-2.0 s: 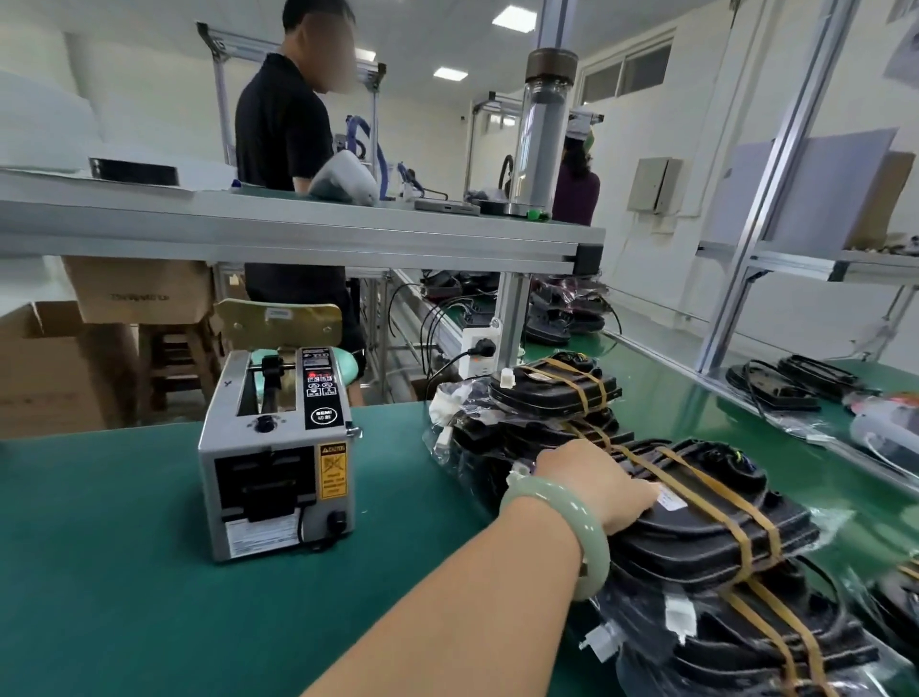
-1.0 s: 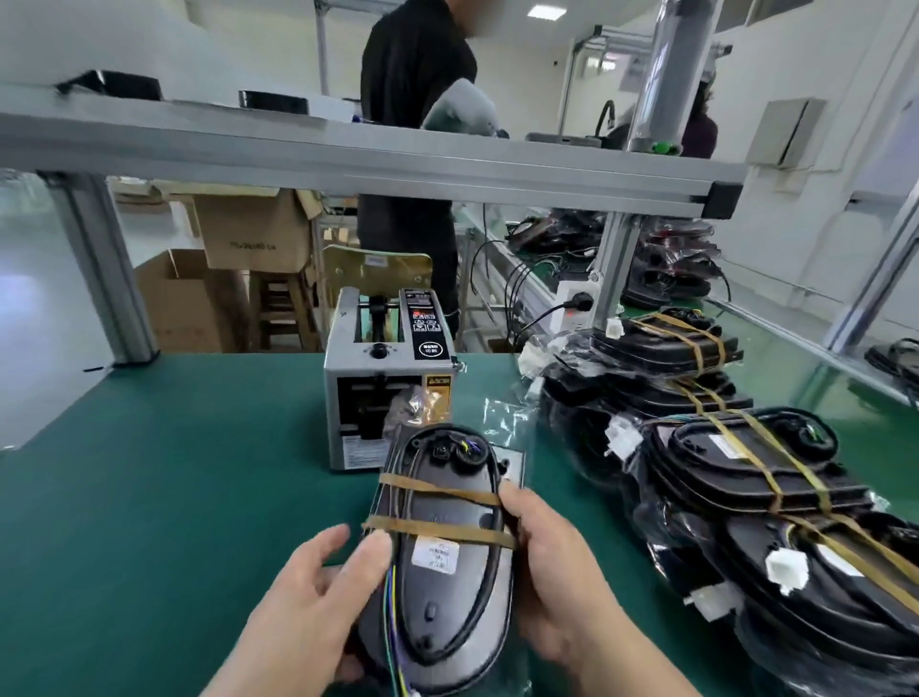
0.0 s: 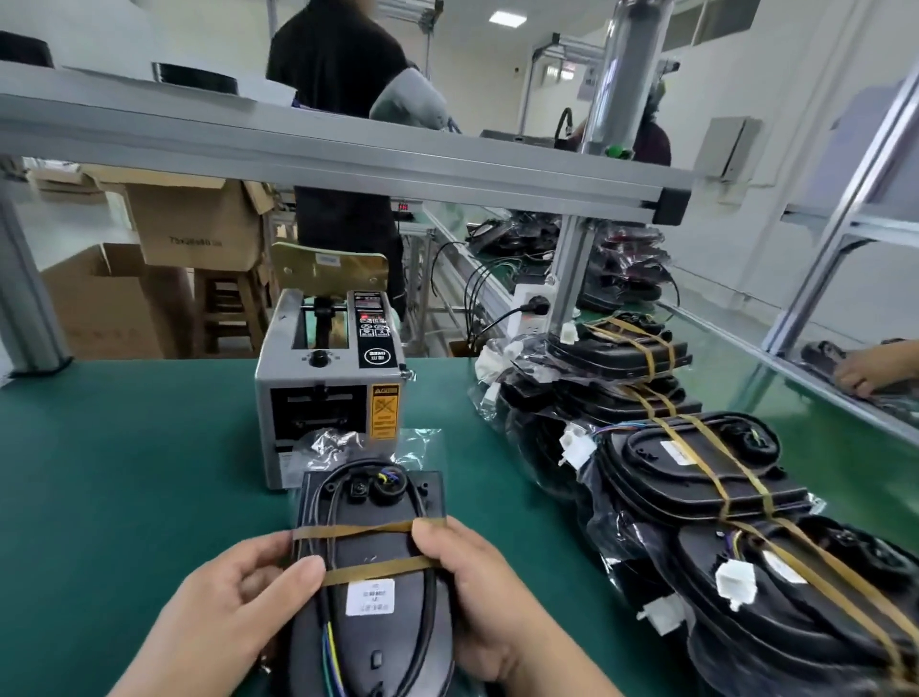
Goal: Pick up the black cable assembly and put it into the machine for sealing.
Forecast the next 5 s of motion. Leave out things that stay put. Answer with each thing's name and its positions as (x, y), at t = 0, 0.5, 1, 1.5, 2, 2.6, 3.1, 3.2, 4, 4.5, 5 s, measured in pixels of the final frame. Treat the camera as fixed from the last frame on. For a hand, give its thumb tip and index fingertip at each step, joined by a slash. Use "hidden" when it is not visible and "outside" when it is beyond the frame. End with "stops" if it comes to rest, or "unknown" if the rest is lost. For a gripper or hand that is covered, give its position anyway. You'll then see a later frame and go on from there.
black cable assembly with rubber bands: (370, 582) (357, 591) (360, 576) (348, 549) (229, 559) (223, 547) (228, 548) (230, 550) (225, 554) stops
grey tape dispenser machine: (333, 385) (333, 385) (333, 385) (333, 385) (333, 385) (347, 373) stops
left hand: (330, 554)/(316, 535) (309, 581)/(321, 539) (291, 568)/(286, 477) (328, 580)/(340, 459) (184, 585)/(220, 455) (162, 628)/(205, 458) (177, 601)/(220, 450) (188, 601)/(217, 451) (172, 597)/(205, 456) (186, 595)/(212, 456) (178, 617)/(212, 459)
right hand: (395, 530)/(388, 536) (378, 533)/(380, 552) (402, 553)/(390, 506) (384, 574)/(376, 491) (352, 447)/(407, 410) (395, 393)/(409, 372) (351, 434)/(355, 442) (351, 429)/(352, 442) (343, 407)/(347, 432) (357, 407)/(359, 411) (363, 416)/(379, 421)

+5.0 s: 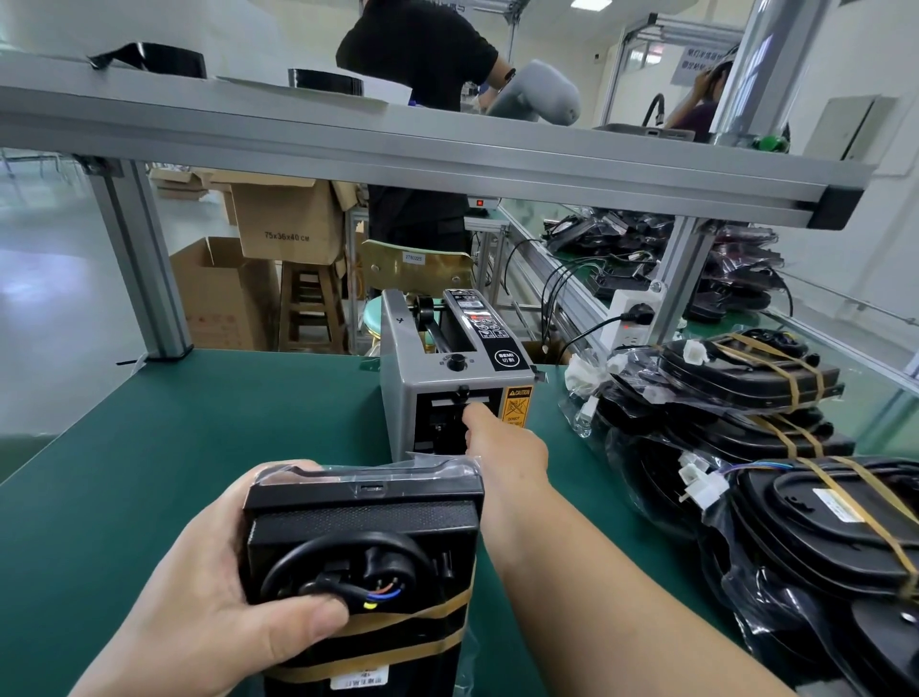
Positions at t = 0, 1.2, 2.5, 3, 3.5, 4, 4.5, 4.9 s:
black cable assembly with rubber bands: (366, 582) (476, 544) (471, 552) (476, 555) (479, 551) (467, 556) (463, 552) (447, 557)
left hand: (339, 657)/(351, 477) (520, 627)/(482, 481) (522, 624)/(475, 477) (527, 626)/(499, 487) (512, 635)/(474, 484) (505, 642)/(477, 488) (492, 641)/(461, 487) (387, 616)/(387, 432)
right hand: (467, 428)/(485, 434) (533, 489)/(519, 516) (514, 491)/(500, 506) (518, 498)/(511, 521) (549, 482)/(560, 439) (506, 492)/(524, 444) (518, 524)/(543, 429) (481, 578)/(471, 486)

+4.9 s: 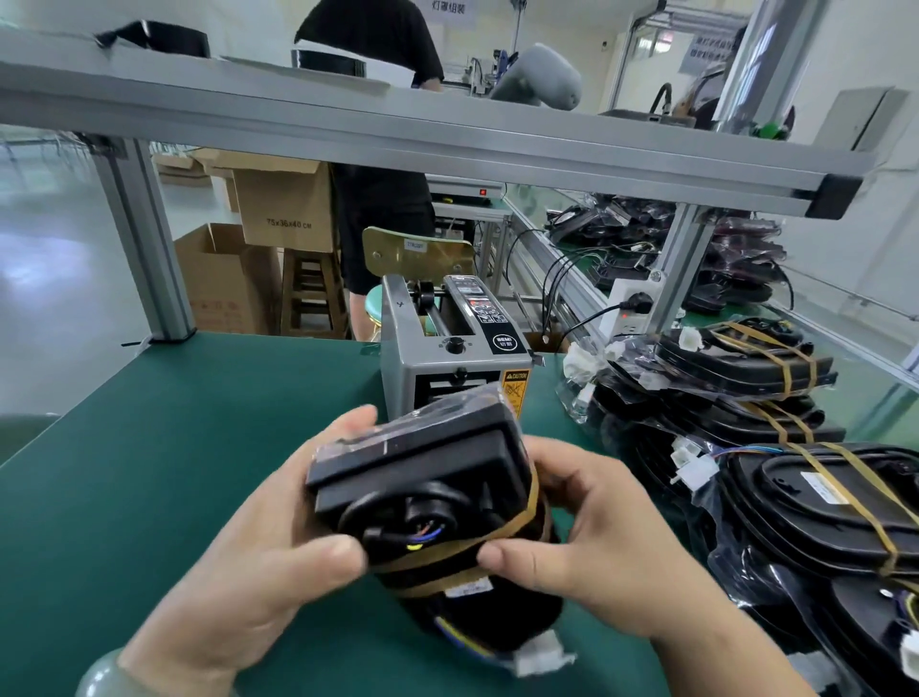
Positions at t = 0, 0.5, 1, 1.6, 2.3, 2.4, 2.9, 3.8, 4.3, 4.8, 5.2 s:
black cable assembly with rubber bands: (442, 525) (453, 550) (475, 554) (449, 558) (485, 543) (499, 534) (520, 559) (499, 564) (507, 573) (510, 558) (506, 570)
grey tape dispenser machine: (454, 359) (454, 359) (454, 359) (454, 367) (432, 367) (432, 367) (434, 377) (426, 372) stops
left hand: (384, 572)/(386, 407) (415, 595)/(412, 482) (417, 583)/(417, 477) (381, 590)/(391, 481) (415, 488)/(431, 429) (381, 385)/(385, 397) (362, 384)/(346, 368) (390, 396)/(392, 409) (385, 396)/(379, 404) (414, 440)/(416, 456) (418, 472)/(417, 483)
right hand: (475, 545)/(467, 460) (442, 576)/(449, 496) (491, 408)/(484, 416) (491, 376)/(518, 388) (456, 560)/(442, 473) (478, 552)/(459, 469) (492, 590)/(481, 478) (462, 591)/(461, 476) (489, 609)/(505, 504) (465, 593)/(478, 453) (463, 567)/(410, 471)

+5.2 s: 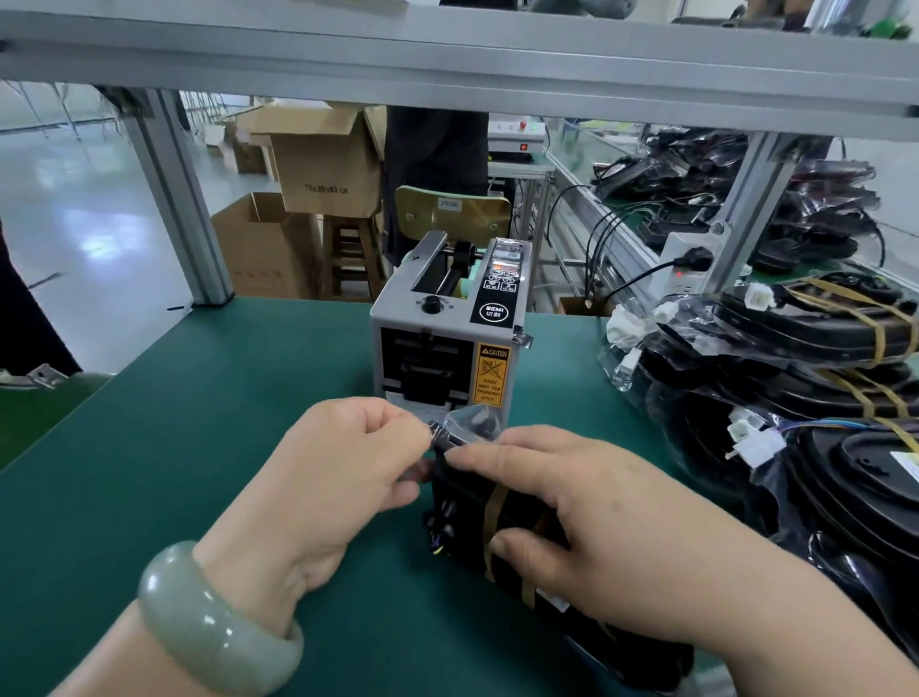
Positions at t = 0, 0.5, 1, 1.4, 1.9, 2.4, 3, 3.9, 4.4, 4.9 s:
left hand: (439, 438)/(437, 450) (446, 435)/(426, 460) (442, 435)/(431, 468) (447, 442)/(434, 457) (440, 445)/(441, 476) (445, 439)/(453, 468) (440, 404)/(439, 453) unknown
right hand: (485, 539)/(429, 437) (490, 531)/(474, 450) (483, 530)/(467, 452) (483, 529)/(463, 453) (486, 532)/(458, 435) (488, 532)/(444, 452) (485, 539)/(494, 455) unknown

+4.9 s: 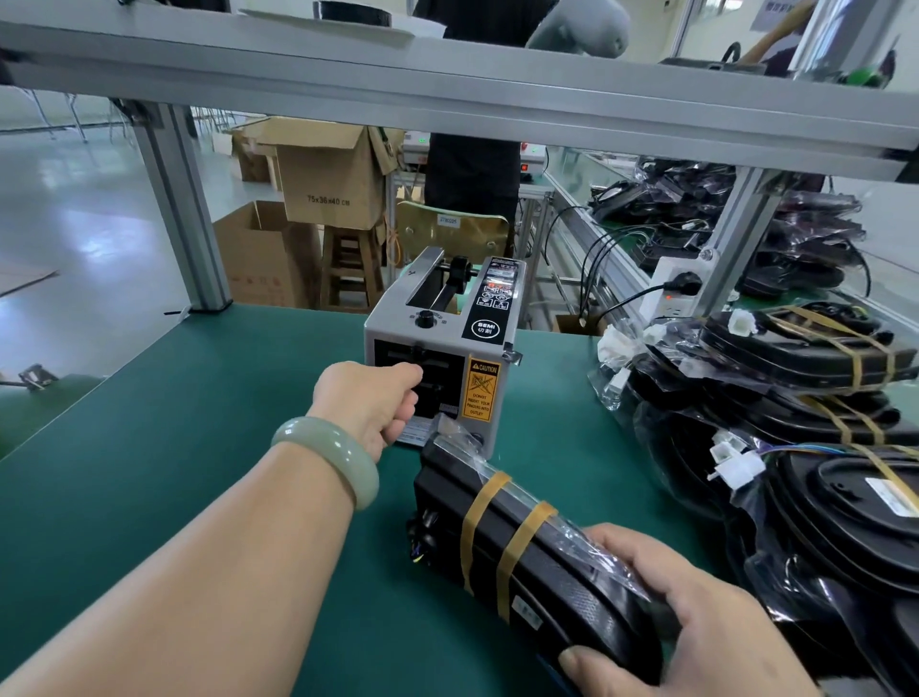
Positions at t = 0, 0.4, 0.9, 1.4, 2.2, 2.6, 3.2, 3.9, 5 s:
black cable assembly with rubber bands: hidden (530, 558) (537, 561) (546, 589) (550, 610) (548, 612) (547, 609) (549, 614) (538, 603)

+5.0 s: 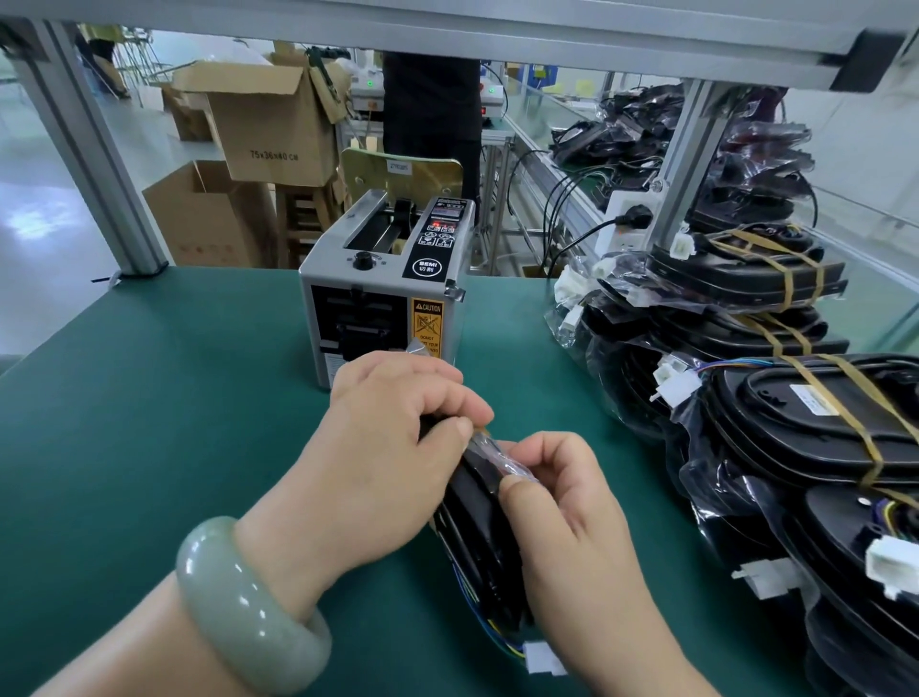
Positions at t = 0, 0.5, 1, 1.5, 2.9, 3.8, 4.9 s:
black cable assembly with rubber bands: (477, 520) (480, 509) (479, 504) (501, 510) (453, 463) (442, 459) (440, 459)
left hand: (476, 420)/(499, 430) (489, 403)/(514, 422) (503, 440)/(508, 439) (555, 542)/(510, 413) (406, 514)/(321, 505) (355, 307)/(352, 325) (353, 314)/(354, 327)
right hand: (505, 479)/(501, 460) (501, 483)/(513, 477) (524, 426)/(529, 468) (466, 621)/(533, 494) (423, 549)/(445, 403) (412, 519)/(436, 404) (403, 512)/(445, 396)

